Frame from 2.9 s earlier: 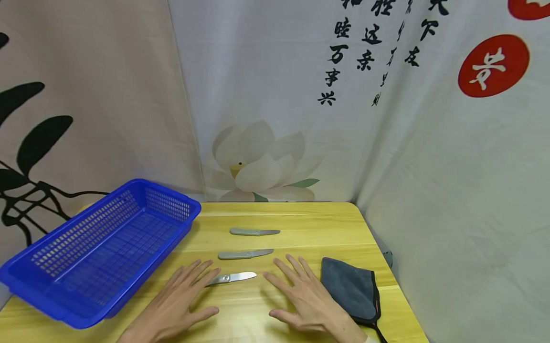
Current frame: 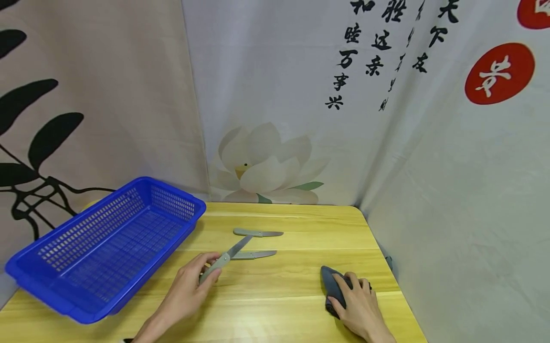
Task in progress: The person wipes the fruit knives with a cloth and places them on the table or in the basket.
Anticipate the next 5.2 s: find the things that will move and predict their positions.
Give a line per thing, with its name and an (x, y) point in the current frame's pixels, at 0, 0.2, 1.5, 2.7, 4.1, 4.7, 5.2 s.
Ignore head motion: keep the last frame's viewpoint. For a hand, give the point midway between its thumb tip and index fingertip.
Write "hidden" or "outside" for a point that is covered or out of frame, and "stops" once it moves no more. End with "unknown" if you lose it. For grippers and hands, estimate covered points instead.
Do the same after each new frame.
fruit knife with grey-green handle: (226, 257) (224, 257) (234, 268) (245, 264) (242, 263) stops
dark grey cloth: (340, 288) (336, 288) (260, 265) (296, 238) (271, 256) (290, 241) (285, 247)
left hand: (218, 262) (218, 261) (239, 265) (237, 270) (239, 265) stops
right hand: (325, 286) (326, 287) (247, 265) (286, 239) (259, 256) (278, 242) (275, 249)

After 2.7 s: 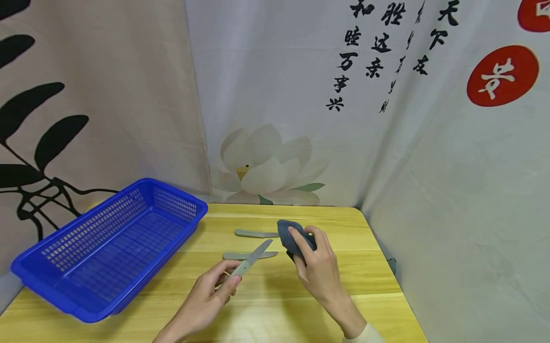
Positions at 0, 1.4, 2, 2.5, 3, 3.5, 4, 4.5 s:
dark grey cloth: (297, 239) (271, 256) (290, 241) (285, 248) (262, 263) (267, 259) (276, 249) (292, 237)
right hand: (287, 240) (260, 257) (279, 243) (276, 249) (252, 265) (254, 259) (263, 249) (282, 238)

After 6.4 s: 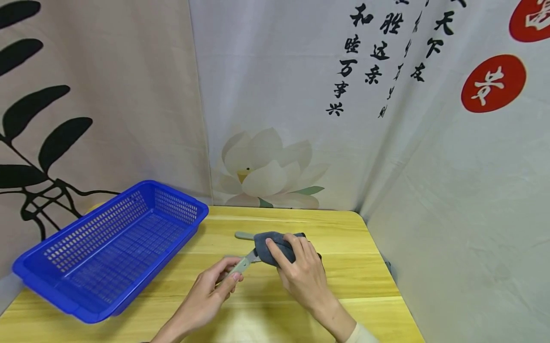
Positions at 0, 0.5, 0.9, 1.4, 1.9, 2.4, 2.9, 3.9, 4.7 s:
dark grey cloth: (279, 249) (294, 238) (267, 262) (263, 264) (276, 253) (293, 237) (274, 258) (274, 257) (295, 241)
right hand: (267, 248) (284, 239) (258, 263) (253, 263) (263, 252) (283, 239) (265, 256) (262, 255) (285, 242)

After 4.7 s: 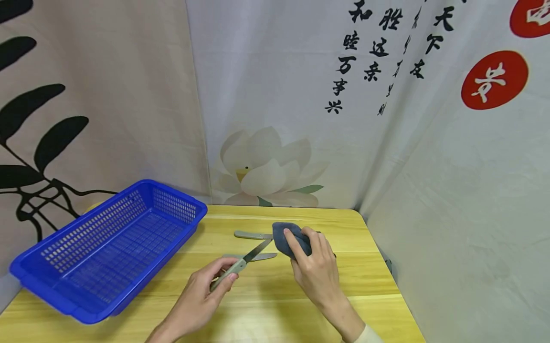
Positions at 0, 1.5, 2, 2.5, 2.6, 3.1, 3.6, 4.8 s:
dark grey cloth: (294, 240) (271, 260) (288, 248) (293, 246) (286, 249) (265, 263) (276, 256) (271, 261)
left hand: (235, 269) (229, 263) (226, 262) (223, 262) (224, 262) (227, 263) (227, 261) (231, 260)
right hand: (284, 241) (257, 259) (276, 249) (283, 247) (277, 250) (251, 264) (263, 255) (259, 261)

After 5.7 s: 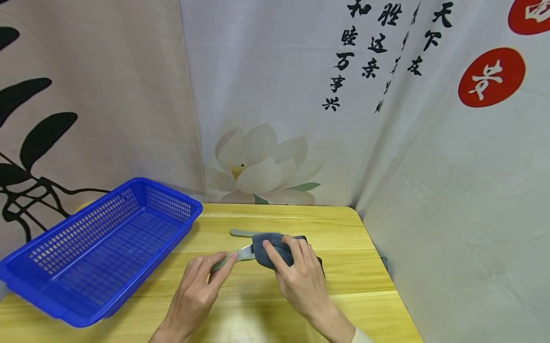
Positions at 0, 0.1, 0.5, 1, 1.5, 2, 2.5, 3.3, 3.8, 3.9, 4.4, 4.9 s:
fruit knife with grey-green handle: (238, 255) (238, 256) (236, 254) (236, 256) (233, 254) (239, 254) (236, 256) (163, 224) (146, 211) (145, 218) (135, 235) (124, 253)
dark grey cloth: (278, 251) (281, 249) (297, 238) (275, 251) (264, 257) (275, 250) (292, 243) (307, 250) (313, 252) (314, 252) (313, 253) (317, 256)
left hand: (225, 261) (224, 261) (222, 261) (222, 261) (225, 259) (226, 259) (215, 261) (155, 226) (136, 216) (137, 215) (154, 213) (202, 230)
right hand: (265, 251) (270, 249) (287, 239) (265, 252) (250, 258) (263, 250) (281, 243) (296, 250) (304, 254) (305, 254) (304, 255) (309, 258)

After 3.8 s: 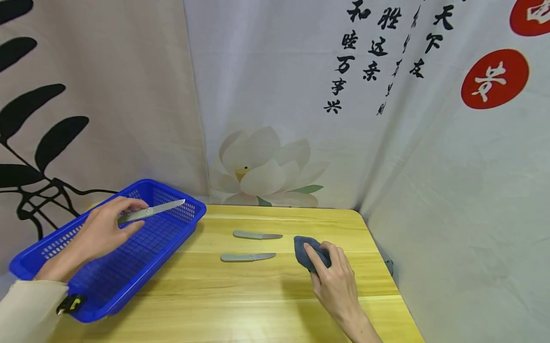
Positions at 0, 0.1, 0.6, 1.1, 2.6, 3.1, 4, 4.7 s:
fruit knife with grey-green handle: (150, 212) (149, 218) (139, 233) (128, 251) stops
dark grey cloth: (313, 254) (313, 254) (313, 255) (317, 258) (324, 266) (321, 266) (271, 265) (270, 265)
left hand: (141, 216) (141, 215) (158, 213) (203, 230) (243, 262) (236, 265) (230, 264) (238, 264)
right hand: (304, 256) (305, 256) (304, 257) (309, 260) (315, 268) (311, 268) (263, 266) (259, 265)

